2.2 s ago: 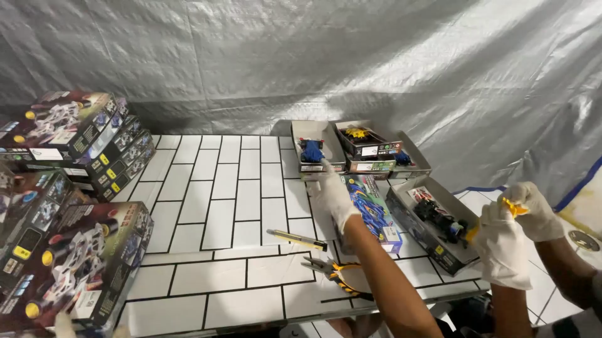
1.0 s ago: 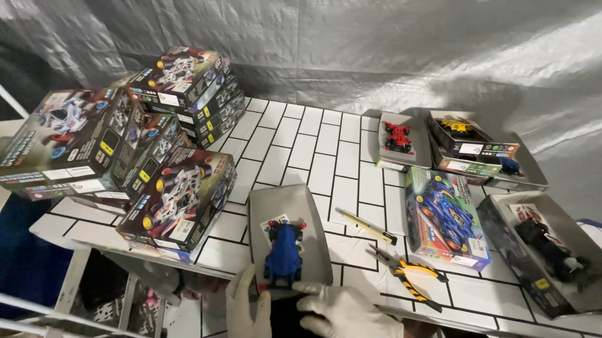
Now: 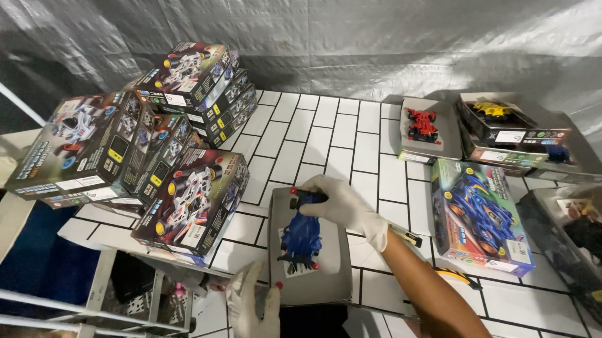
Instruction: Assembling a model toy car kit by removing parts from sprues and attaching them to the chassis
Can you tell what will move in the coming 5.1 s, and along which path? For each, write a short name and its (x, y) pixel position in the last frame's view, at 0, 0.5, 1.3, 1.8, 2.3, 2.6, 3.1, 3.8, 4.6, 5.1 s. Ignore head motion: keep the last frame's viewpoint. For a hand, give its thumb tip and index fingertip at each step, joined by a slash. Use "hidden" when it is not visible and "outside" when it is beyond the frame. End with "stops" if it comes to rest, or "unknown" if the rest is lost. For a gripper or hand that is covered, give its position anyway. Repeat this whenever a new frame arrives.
blue car body shell: (302, 232) (299, 231) (292, 230) (301, 229) (301, 229) (293, 222) (274, 199) (263, 201) (261, 207) (264, 208)
black car chassis: (301, 240) (299, 237) (292, 235) (300, 232) (300, 232) (292, 225) (270, 201) (260, 204) (259, 213) (262, 214)
small red roller: (293, 191) (296, 199) (293, 198) (308, 200) (309, 202) hidden hidden hidden hidden hidden
left hand: (272, 291)/(259, 263) (301, 245)/(291, 219) (294, 245)/(281, 220) (304, 247)/(299, 230) (303, 246)/(295, 235) (299, 238)/(291, 229) (283, 209)/(266, 202) (273, 211)/(255, 208) (285, 208)/(264, 208) (283, 210)/(261, 205)
right hand: (302, 209)/(300, 196) (315, 193)/(308, 186) (311, 209)/(310, 206) (316, 197)/(321, 212) (313, 203)/(310, 195) (312, 205)/(311, 201) (299, 222)/(302, 219) (302, 226)/(303, 213) (291, 220)/(290, 217) (296, 221)/(301, 214)

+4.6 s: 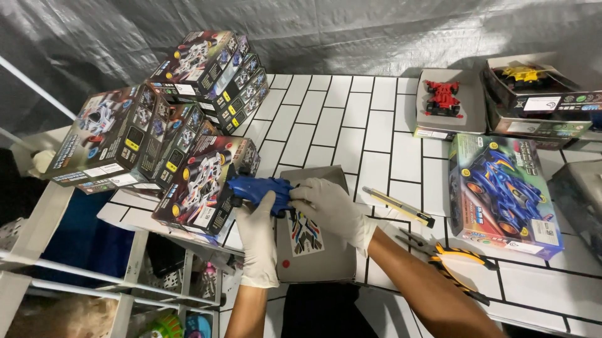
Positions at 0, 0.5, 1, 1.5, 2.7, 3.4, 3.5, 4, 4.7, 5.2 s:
blue car body shell: (260, 190) (260, 191) (267, 190) (259, 195) (274, 204) (276, 220) (281, 218) (282, 219) (296, 211) (309, 210)
black car chassis: (258, 195) (260, 196) (267, 195) (262, 199) (246, 208) (254, 214) (255, 217) (265, 228) (274, 216) (286, 223)
left hand: (281, 190)/(263, 190) (280, 192)/(261, 188) (284, 195)/(265, 185) (279, 198)/(260, 186) (227, 199)/(226, 196) (234, 206)/(235, 204) (232, 205)/(236, 205) (256, 181)/(263, 198) (264, 185)/(261, 193) (286, 190)/(277, 195)
right hand: (290, 201)/(290, 198) (294, 202)/(299, 195) (302, 198)/(305, 197) (295, 202)/(296, 189) (289, 224)/(296, 185) (295, 238)/(297, 204) (298, 237)/(301, 204) (291, 215)/(290, 206) (301, 201)/(303, 200) (313, 195)/(310, 180)

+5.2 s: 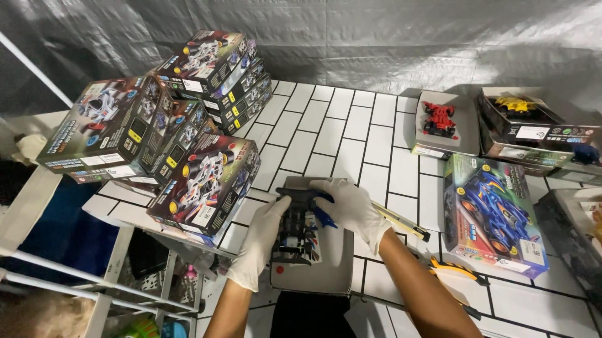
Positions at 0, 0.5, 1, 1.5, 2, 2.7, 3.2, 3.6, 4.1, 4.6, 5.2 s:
black car chassis: (295, 225) (300, 220) (289, 220) (295, 223) (309, 225) (311, 232) stops
small black wheel: hidden hidden hidden hidden hidden hidden hidden hidden hidden (347, 215) (331, 245)
left hand: (295, 193)/(282, 198) (298, 192)/(289, 191) (278, 200)/(280, 200) (284, 200)/(285, 202) (247, 203)/(256, 195) (326, 219)/(318, 197) (299, 202)/(301, 205) (298, 200)/(297, 204) (304, 194)/(308, 196) (300, 205)/(313, 199) (252, 201)/(267, 209)
right hand: (317, 200)/(314, 186) (301, 193)/(301, 188) (317, 188)/(316, 185) (311, 195)/(303, 195) (304, 204)/(318, 199) (324, 190)/(313, 171) (303, 204)/(292, 178) (302, 208)/(297, 192) (312, 201)/(307, 192) (345, 212)/(333, 208) (337, 246)/(337, 259)

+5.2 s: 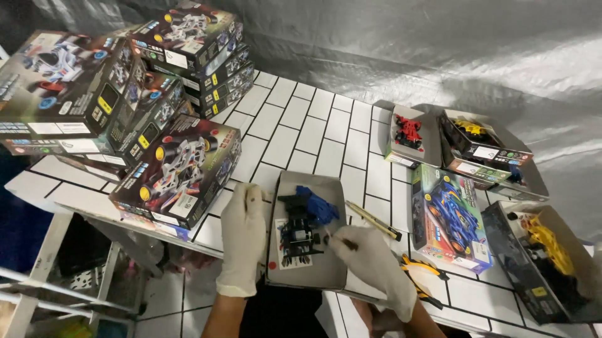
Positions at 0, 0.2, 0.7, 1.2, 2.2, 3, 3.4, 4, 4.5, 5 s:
black car chassis: (298, 230) (298, 230) (298, 230) (298, 230) (298, 230) (301, 235) (296, 221) (305, 218) (299, 213) (301, 211)
small black wheel: (326, 239) (326, 239) (316, 230) (332, 230) (328, 248) stops
small black wheel: hidden hidden hidden hidden hidden hidden hidden hidden (315, 232) (320, 219)
left hand: (254, 190)/(266, 199) (281, 211)/(295, 191) (316, 238)/(310, 235) (327, 236)/(325, 234) (296, 234)/(300, 225) (273, 235)/(277, 222) (284, 232)/(285, 209) (299, 229)/(300, 208) (292, 224)/(286, 201) (311, 230)/(313, 219)
right hand: (333, 241)/(332, 253) (341, 220)/(340, 212) (325, 233)/(316, 224) (337, 235)/(329, 224) (346, 225)/(326, 222) (298, 253)/(300, 223) (280, 273)/(289, 223) (307, 218)/(304, 215) (326, 230)/(324, 206) (319, 229)/(315, 223)

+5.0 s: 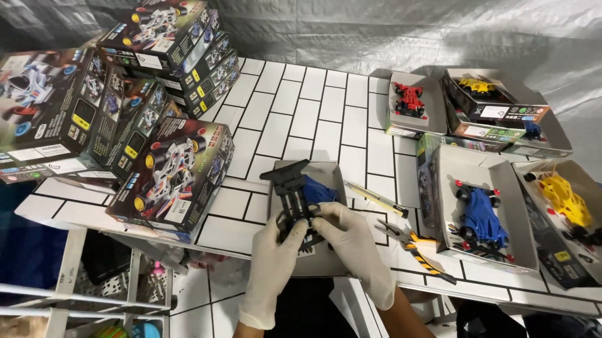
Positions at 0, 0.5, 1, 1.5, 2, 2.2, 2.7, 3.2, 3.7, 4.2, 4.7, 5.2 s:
small black wheel: (314, 210) (318, 219) (315, 219) (342, 212) (321, 227) (317, 229) (324, 230) (330, 229) (312, 230) (323, 234) (329, 231) (319, 226)
left hand: (304, 223)/(306, 211) (300, 221)/(307, 215) (298, 225)/(306, 221) (298, 217)/(292, 227) (317, 235)/(315, 227) (315, 235)/(315, 233) (323, 234)/(319, 234) (331, 236)/(328, 234) (269, 233)/(304, 211) (316, 244)/(319, 239) (329, 237)/(325, 236) (286, 226)/(291, 214)
right hand: (314, 220)/(310, 214) (310, 226)/(312, 231) (313, 226)/(314, 236) (341, 216)/(329, 203) (315, 235)/(314, 219) (323, 237)/(316, 220) (331, 235)/(324, 226) (333, 232)/(333, 227) (322, 235)/(319, 221) (323, 237)/(325, 229) (333, 233)/(336, 230) (327, 213)/(324, 205)

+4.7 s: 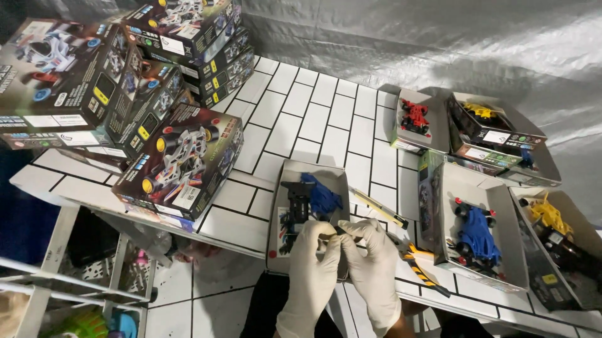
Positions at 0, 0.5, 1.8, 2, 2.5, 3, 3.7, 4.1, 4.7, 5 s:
black car chassis: (298, 208) (298, 208) (278, 216) (268, 223) (274, 231) (266, 229) (267, 213) (285, 217) stops
left hand: (338, 237)/(333, 236) (298, 222)/(302, 211) (282, 226)/(278, 238) (280, 226)/(276, 220) (283, 231)/(288, 247) (275, 225)/(268, 261) (282, 211)/(273, 235) (289, 211)/(290, 203) (296, 217)/(297, 218) (294, 217)/(298, 231)
right hand: (341, 234)/(345, 231) (334, 215)/(331, 207) (318, 230)/(328, 217) (294, 255)/(310, 218) (290, 267)/(304, 210) (321, 253)/(327, 260) (310, 241)/(309, 248) (331, 246)/(333, 233) (304, 243)/(316, 200) (304, 236)/(317, 208)

